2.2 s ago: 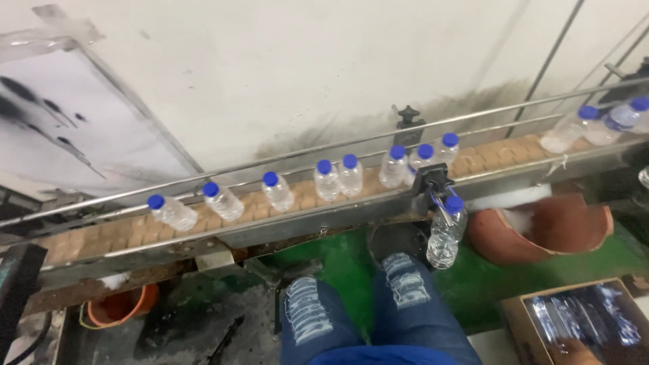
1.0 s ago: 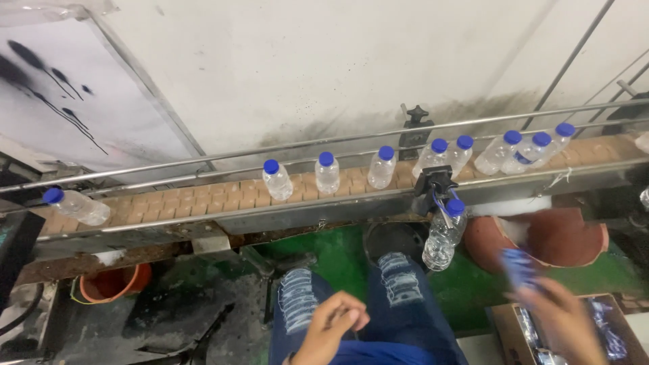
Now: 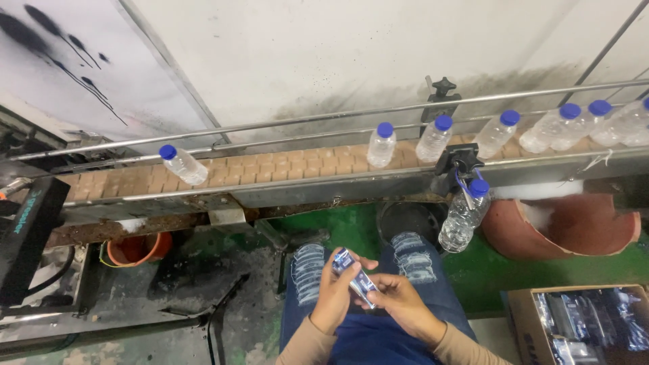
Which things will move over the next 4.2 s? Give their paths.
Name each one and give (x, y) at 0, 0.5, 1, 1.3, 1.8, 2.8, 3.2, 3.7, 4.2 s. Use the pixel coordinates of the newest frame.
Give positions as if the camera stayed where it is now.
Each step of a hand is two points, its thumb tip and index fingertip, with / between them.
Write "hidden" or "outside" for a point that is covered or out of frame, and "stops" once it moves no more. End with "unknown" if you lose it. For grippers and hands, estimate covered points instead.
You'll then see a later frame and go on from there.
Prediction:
bundle of blue label sleeves: (355, 277) (352, 270) (357, 287) (369, 294) (379, 304) (381, 319) (367, 301) (359, 287) (322, 283)
left hand: (359, 262)/(359, 260) (364, 266)/(360, 254) (375, 277)/(362, 255) (392, 308)/(373, 263) (400, 319)/(386, 274) (404, 321)/(398, 326) (385, 289)/(380, 288) (379, 275)/(376, 277) (334, 267)/(335, 269)
right hand: (367, 295)/(357, 283) (361, 298)/(369, 283) (374, 279)/(370, 262) (372, 283)/(368, 264) (385, 277)/(384, 275) unknown

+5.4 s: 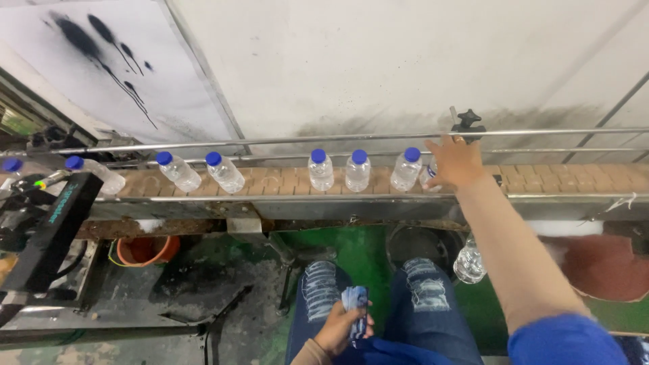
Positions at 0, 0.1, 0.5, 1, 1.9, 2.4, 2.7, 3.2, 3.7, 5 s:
bundle of blue label sleeves: (356, 309) (353, 305) (338, 299) (351, 308) (335, 302) (343, 302) (348, 303) (347, 303) (336, 303) (346, 299)
blue label sleeve: (432, 171) (443, 170) (524, 164) (524, 164) (524, 164) hidden hidden hidden hidden hidden
blue label sleeve: hidden hidden (357, 290) (421, 147) (522, 163) (522, 163) (522, 163) (522, 163) (522, 163) hidden
blue label sleeve: hidden hidden hidden hidden (348, 297) (388, 150) (405, 165) (445, 168) (500, 170) (500, 170)
blue label sleeve: hidden hidden hidden hidden hidden hidden hidden hidden (351, 299) (452, 174)
left hand: (366, 306)/(368, 303) (367, 306)/(364, 298) (348, 291)/(347, 287) (361, 300)/(360, 305) (343, 292)/(342, 288) (351, 289)/(352, 295) (352, 297)/(358, 292) (358, 299)/(354, 295) (344, 295)/(344, 291) (351, 298)/(356, 293)
right hand: (420, 183)/(423, 139) (404, 187)/(410, 156) (353, 296)/(356, 292) (409, 157)/(409, 149) (346, 299)/(349, 297) (378, 157)/(378, 148) (411, 172)/(400, 157) (440, 181)/(435, 145) (350, 303)/(354, 305) (392, 229)/(389, 216)

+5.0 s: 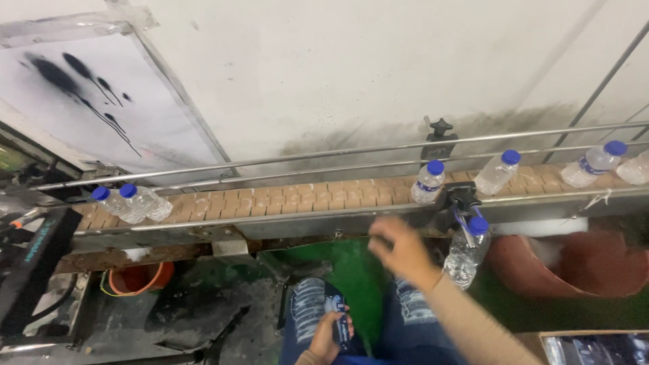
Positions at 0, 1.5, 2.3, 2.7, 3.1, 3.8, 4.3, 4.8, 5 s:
bundle of blue label sleeves: (339, 316) (382, 304) (387, 311) (375, 314) (357, 305) stops
blue label sleeve: hidden (430, 297) (351, 201) (347, 157) (371, 173) (387, 258) (479, 172) (513, 183) (513, 183)
left hand: (343, 314)/(349, 309) (394, 295)/(394, 302) (389, 305)/(398, 299) (382, 314)/(385, 313) (364, 303)/(368, 303) (364, 298)/(364, 300) (366, 295)/(363, 299) (363, 302)/(369, 297) (365, 305)/(370, 302)
right hand: (373, 243)/(371, 230) (413, 296)/(414, 295) (377, 199)/(375, 194) (382, 168)/(378, 148) (395, 163)/(399, 167) (393, 243)/(389, 243) (485, 173)/(477, 155) (451, 174)/(456, 167) (360, 238)/(355, 229)

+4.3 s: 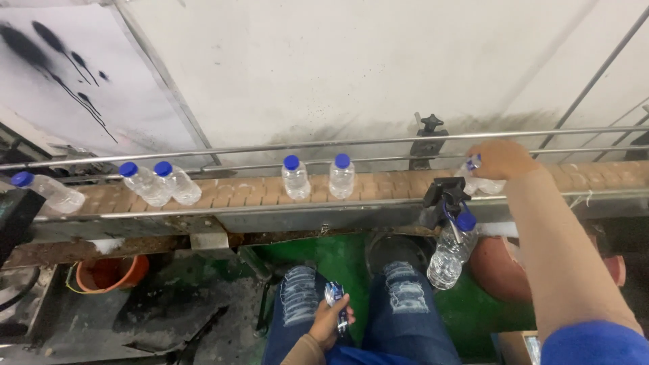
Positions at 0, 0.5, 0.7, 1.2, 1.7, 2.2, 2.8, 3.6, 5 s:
blue label sleeve: (473, 164) (517, 166) (517, 166) (517, 166) hidden hidden hidden hidden hidden
blue label sleeve: hidden hidden hidden hidden (356, 172) (358, 244) (350, 291) (384, 169) (487, 173)
left hand: (349, 295)/(345, 300) (345, 303)/(351, 298) (348, 306)/(353, 303) (344, 306)/(348, 302) (344, 306)/(349, 302) (339, 292)/(337, 291) (353, 309)/(349, 308) (343, 295)/(341, 301) (340, 294)/(337, 298)
right hand: (473, 173)/(466, 155) (441, 171)/(445, 164) (345, 235)/(340, 225) (356, 179)/(357, 178) (373, 174)/(368, 174) (363, 258)/(361, 249) (348, 296)/(346, 280) (377, 182)/(379, 184) (391, 235)/(387, 237)

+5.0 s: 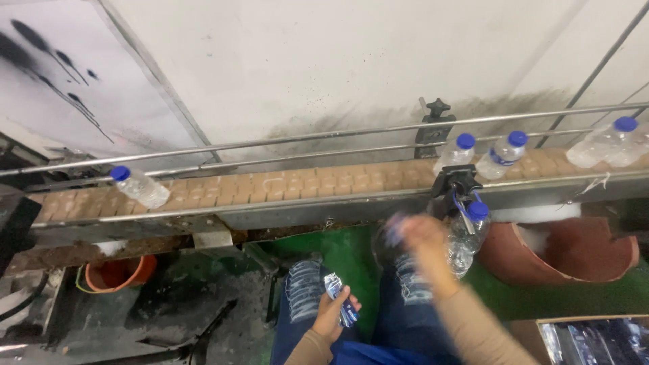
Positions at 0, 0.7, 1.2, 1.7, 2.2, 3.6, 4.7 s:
blue label sleeve: (396, 230) (521, 157) (579, 160) (579, 160) hidden hidden hidden
blue label sleeve: hidden hidden hidden (338, 284) (337, 160) (483, 169) hidden
left hand: (349, 288)/(347, 291) (347, 293)/(354, 286) (357, 294)/(348, 282) (336, 283)/(337, 282) (342, 285)/(343, 293) (354, 293)/(356, 291) (347, 283)/(350, 289)
right hand: (401, 227)/(396, 229) (517, 162)/(510, 143) (445, 204)/(446, 191) (339, 273)/(336, 275) (334, 163)/(329, 149) (346, 286)/(345, 284) (378, 261)/(375, 254)

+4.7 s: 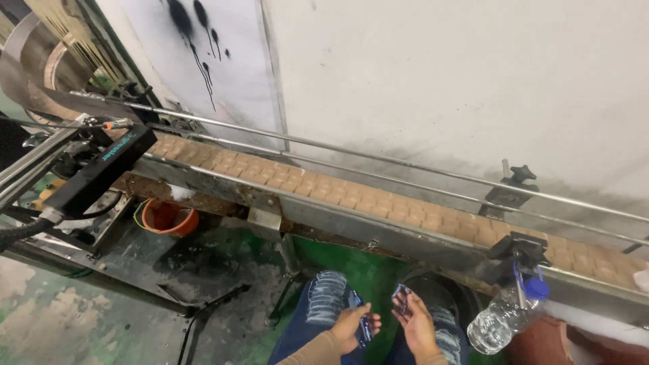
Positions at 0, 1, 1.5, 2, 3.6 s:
bundle of blue label sleeves: (359, 316) (369, 319) stops
blue label sleeve: (402, 301) (389, 303) (386, 307) (386, 294) hidden
left hand: (372, 304)/(373, 311) (373, 306)/(378, 312) (385, 315)/(389, 316) (377, 304)/(383, 314) (377, 314)/(380, 318)
right hand: (409, 296)/(407, 289) (384, 302)/(386, 296) (380, 305)/(380, 301) (366, 341)/(379, 287) (368, 346)/(384, 290)

